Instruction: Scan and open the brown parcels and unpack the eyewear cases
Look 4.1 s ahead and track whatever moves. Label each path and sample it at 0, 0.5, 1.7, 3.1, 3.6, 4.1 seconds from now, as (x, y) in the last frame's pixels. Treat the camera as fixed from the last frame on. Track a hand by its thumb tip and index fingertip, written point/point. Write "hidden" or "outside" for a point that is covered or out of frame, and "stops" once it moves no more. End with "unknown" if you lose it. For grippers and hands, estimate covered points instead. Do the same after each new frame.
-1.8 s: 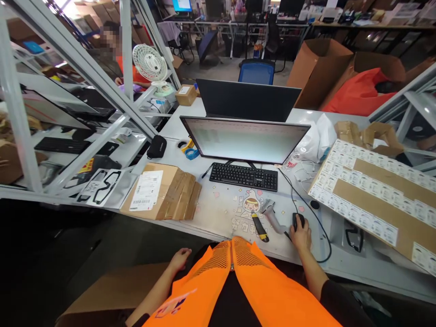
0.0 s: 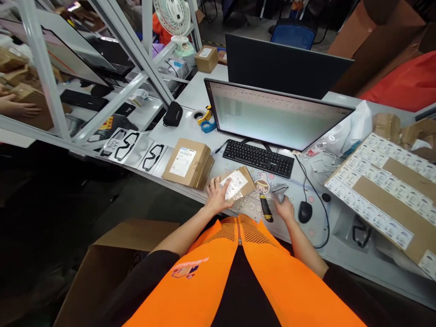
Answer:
brown cardboard parcel with white label: (238, 184) (237, 189) (229, 190) (231, 190) (233, 182) (233, 183)
grey barcode scanner: (279, 193) (239, 198) hidden (277, 194) stops
yellow and black utility knife: (266, 208) (266, 208) (266, 208) (263, 201) (261, 197) (255, 178)
left hand: (231, 204)/(229, 179) (229, 211)/(218, 183) (225, 208)/(219, 186) (218, 192)/(223, 181) (222, 178)/(223, 173) (221, 176)/(223, 175)
right hand: (276, 200)/(280, 197) (245, 210)/(246, 208) (278, 180)/(281, 175) (261, 207)/(261, 196) (257, 184)/(253, 187) (250, 178)/(250, 182)

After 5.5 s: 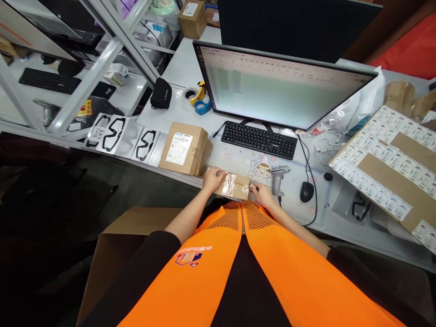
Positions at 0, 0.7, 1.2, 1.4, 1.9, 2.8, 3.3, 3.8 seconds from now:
yellow and black utility knife: (253, 185) (245, 187) (259, 191) (272, 197) (279, 196) (260, 178) stops
left hand: (226, 172)/(224, 175) (218, 183)/(216, 169) (221, 189)/(217, 170) (221, 189)/(219, 170) (219, 189)/(217, 171) (228, 195)/(232, 183) (221, 198)/(223, 198) (227, 195)/(224, 197)
right hand: (251, 185)/(250, 191) (240, 187)/(243, 186) (236, 188)/(235, 185) (251, 193)/(247, 182) (252, 190)/(252, 187) (241, 186)/(238, 177) (241, 190)/(237, 175) (248, 169)/(245, 165)

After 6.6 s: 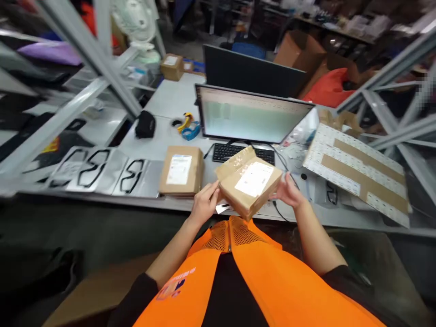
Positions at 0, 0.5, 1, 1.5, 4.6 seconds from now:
brown cardboard parcel with white label: (249, 183) outside hidden hidden hidden
white pack with black eyewear frame: (223, 208) (251, 197) (238, 194) (229, 192) hidden
left hand: (215, 189)/(219, 181) (255, 194)/(265, 179) unknown
right hand: (282, 169)/(265, 177) outside outside (315, 190)/(313, 189) (253, 169)/(257, 165)

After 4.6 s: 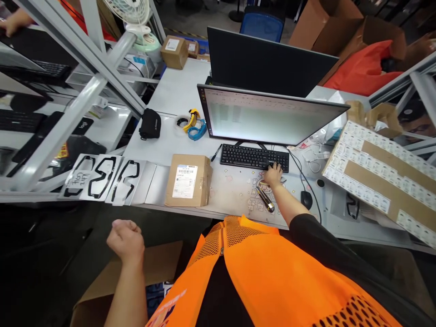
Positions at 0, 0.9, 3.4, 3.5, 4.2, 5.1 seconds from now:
brown cardboard parcel with white label: (187, 181) (187, 181) (188, 175) (190, 178) (239, 194) (243, 202)
left hand: (120, 217)/(131, 229) (254, 204)/(248, 192) (206, 181)/(171, 172) (206, 185)/(174, 171) (246, 213)/(230, 191) (264, 224)/(258, 208)
right hand: (264, 173)/(269, 167) (254, 201)/(247, 198) (322, 208)/(320, 205) (303, 202)/(304, 196) (277, 194)/(276, 193) (277, 195)/(283, 187)

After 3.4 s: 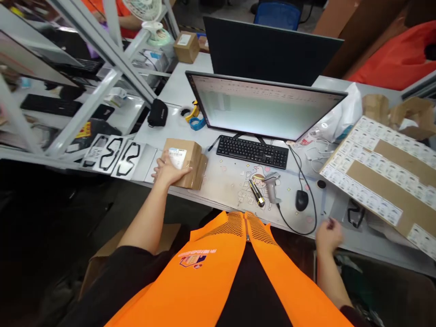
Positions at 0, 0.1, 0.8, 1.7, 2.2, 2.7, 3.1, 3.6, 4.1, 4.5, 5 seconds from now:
brown cardboard parcel with white label: (181, 162) (182, 164) (231, 186) (223, 190) (225, 189) (225, 189) (227, 189) (228, 193) (232, 186) stops
grey barcode scanner: (272, 186) (272, 186) (265, 178) (272, 181) stops
left hand: (194, 167)/(165, 157) (193, 171)/(166, 155) (233, 204)/(220, 181) (230, 208)/(232, 195) unknown
right hand: (313, 208)/(314, 206) (294, 200)/(298, 195) (264, 188)/(266, 187) (270, 191)/(278, 184) (271, 180)/(278, 172) (265, 167)/(269, 164) (254, 169)/(255, 165) (257, 193)/(255, 187) (255, 187)/(252, 178) (256, 189)/(252, 180) (255, 195)/(252, 186)

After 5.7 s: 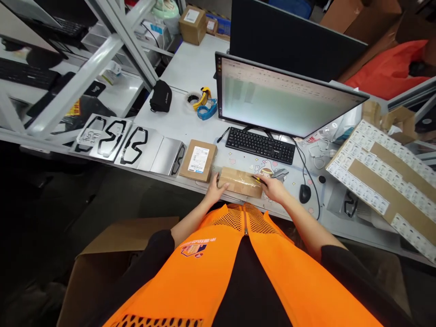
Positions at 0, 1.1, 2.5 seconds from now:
yellow and black utility knife: (259, 179) (268, 178) (266, 191)
left hand: (227, 183)/(220, 173) (235, 190)/(239, 181) (229, 183)/(230, 184)
right hand: (260, 185)/(254, 176) (260, 180)/(263, 173) (258, 176)/(251, 168)

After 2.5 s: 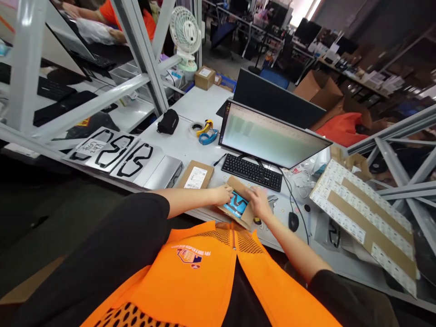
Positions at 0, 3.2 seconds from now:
right hand: (252, 200)/(245, 191) (300, 216)/(299, 211)

